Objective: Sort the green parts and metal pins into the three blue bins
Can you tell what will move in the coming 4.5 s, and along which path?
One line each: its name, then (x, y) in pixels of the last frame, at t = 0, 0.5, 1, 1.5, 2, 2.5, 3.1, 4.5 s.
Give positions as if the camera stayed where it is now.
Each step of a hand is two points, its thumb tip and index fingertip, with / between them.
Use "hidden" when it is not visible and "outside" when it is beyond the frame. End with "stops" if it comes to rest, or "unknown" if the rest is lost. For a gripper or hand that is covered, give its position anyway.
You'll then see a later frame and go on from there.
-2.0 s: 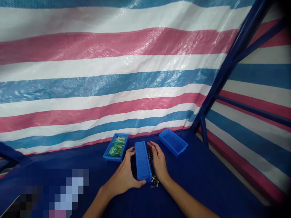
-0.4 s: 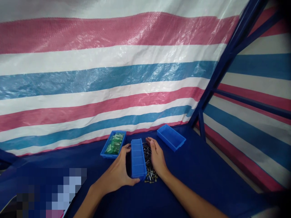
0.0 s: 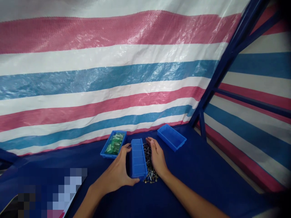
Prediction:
blue plastic bin: (139, 159) (141, 160) (143, 159) (145, 160) (145, 159) (143, 161) (142, 151) (160, 127)
pile of metal pins: (150, 165) (151, 168) (152, 170) (152, 177) (153, 179) (153, 176) (151, 174) (149, 169)
left hand: (138, 180)/(133, 145) (138, 182)/(134, 146) (139, 182)/(138, 147) (141, 182)/(143, 147) (141, 180)/(143, 147) (139, 183)/(142, 149) (143, 171)/(135, 133) (152, 155)/(151, 140)
right hand: (152, 141)/(147, 138) (155, 139)/(149, 138) (156, 139)/(150, 137) (158, 139)/(153, 137) (157, 140)/(152, 138) (156, 140)/(152, 138) (158, 139)/(154, 137) (168, 130)/(167, 128)

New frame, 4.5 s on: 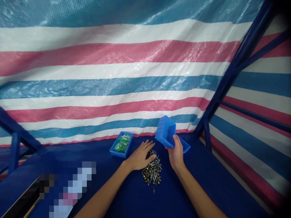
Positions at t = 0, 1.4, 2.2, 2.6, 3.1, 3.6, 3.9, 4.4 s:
blue plastic bin: (165, 131) (164, 134) (162, 134) (161, 134) (152, 141) (149, 142) (148, 143) (147, 144)
blue plastic bin: (182, 144) (182, 144) (182, 144) (182, 144) (182, 144) (182, 144) (182, 144) (173, 141)
pile of metal pins: (152, 170) (154, 173) (155, 180) (156, 182) (156, 185) (152, 177) stops
left hand: (156, 157)/(157, 143) (159, 171)/(163, 156) (161, 182)/(165, 165) (160, 188)/(165, 168) (159, 191)/(165, 170) (142, 157)/(148, 149) stops
right hand: (173, 135)/(172, 133) (171, 137)/(170, 135) (170, 137)/(169, 135) (169, 137)/(168, 135) (159, 140)/(157, 139) (154, 142)/(154, 141) (154, 143)/(153, 142) (166, 142)/(166, 140)

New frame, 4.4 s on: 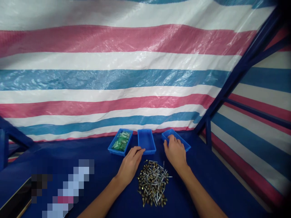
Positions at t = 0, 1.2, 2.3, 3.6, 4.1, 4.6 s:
blue plastic bin: (176, 140) (164, 141) stops
blue plastic bin: (121, 142) (121, 142) (115, 161) (121, 171) stops
bunch of green parts bags: (121, 141) (121, 141) (116, 161) (129, 180) (133, 185) (134, 184)
left hand: (141, 155)/(147, 149) (136, 150)/(141, 142) (119, 176)/(103, 159) (113, 191)/(114, 172) (115, 194)/(119, 175) (118, 171)/(114, 158)
right hand: (167, 140)/(167, 138) (161, 142)/(160, 134) (164, 145)/(160, 139) (130, 203)/(134, 163) (144, 184)/(138, 173) (147, 180)/(141, 171)

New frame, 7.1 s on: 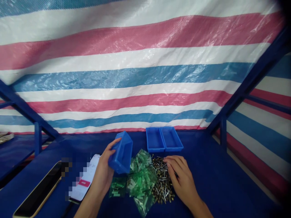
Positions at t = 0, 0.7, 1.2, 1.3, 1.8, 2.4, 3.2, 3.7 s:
blue plastic bin: (121, 153) (134, 137) (137, 136) (137, 137) (139, 140) (139, 141) (140, 138) (140, 137)
left hand: (116, 147)/(119, 139) (130, 134)/(128, 131) (130, 138)/(129, 134) (131, 138)/(130, 134) (133, 142)/(132, 136) (132, 142)/(132, 136) (134, 139)/(133, 133) (142, 145)/(138, 135)
right hand: (169, 166)/(163, 160) (169, 166)/(163, 161) (169, 166)/(165, 165) (169, 165)/(165, 164) (171, 161)/(168, 156) (174, 138)/(172, 136) (173, 141)/(170, 140) (166, 147)/(167, 141)

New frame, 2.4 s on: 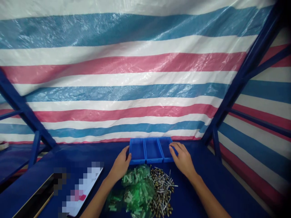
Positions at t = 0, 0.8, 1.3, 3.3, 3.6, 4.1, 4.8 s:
small green parts bag: (115, 202) (115, 202) (115, 202) hidden (117, 195) (147, 157) (148, 162)
left hand: (130, 152)/(130, 146) (132, 148)/(131, 143) (140, 154)/(137, 144) unknown
right hand: (171, 147)/(169, 145) (170, 151)/(167, 150) (163, 157)/(164, 150) (164, 157)/(161, 156) (165, 156)/(161, 155) (161, 160)/(159, 152) (158, 165)/(153, 162)

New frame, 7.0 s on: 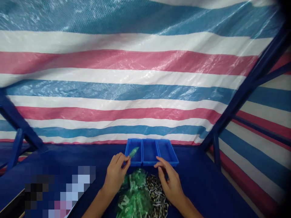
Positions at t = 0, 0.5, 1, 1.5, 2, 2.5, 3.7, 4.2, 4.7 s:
small green parts bag: hidden hidden hidden hidden hidden hidden (143, 178) (146, 174) (150, 170)
left hand: (130, 158)/(129, 162) (135, 162)/(138, 156) (144, 180)/(144, 172) (144, 181)/(145, 172) (141, 183)/(147, 167) (139, 184)/(147, 166) (142, 174)/(149, 174) (143, 173)/(147, 172) (139, 173)/(147, 172)
right hand: (161, 169)/(157, 158) (162, 168)/(156, 162) (163, 166)/(158, 161) (164, 165)/(159, 161) (162, 166)/(157, 161) (163, 166)/(158, 161) (164, 167)/(158, 161) (154, 175)/(151, 167) (158, 171)/(155, 175)

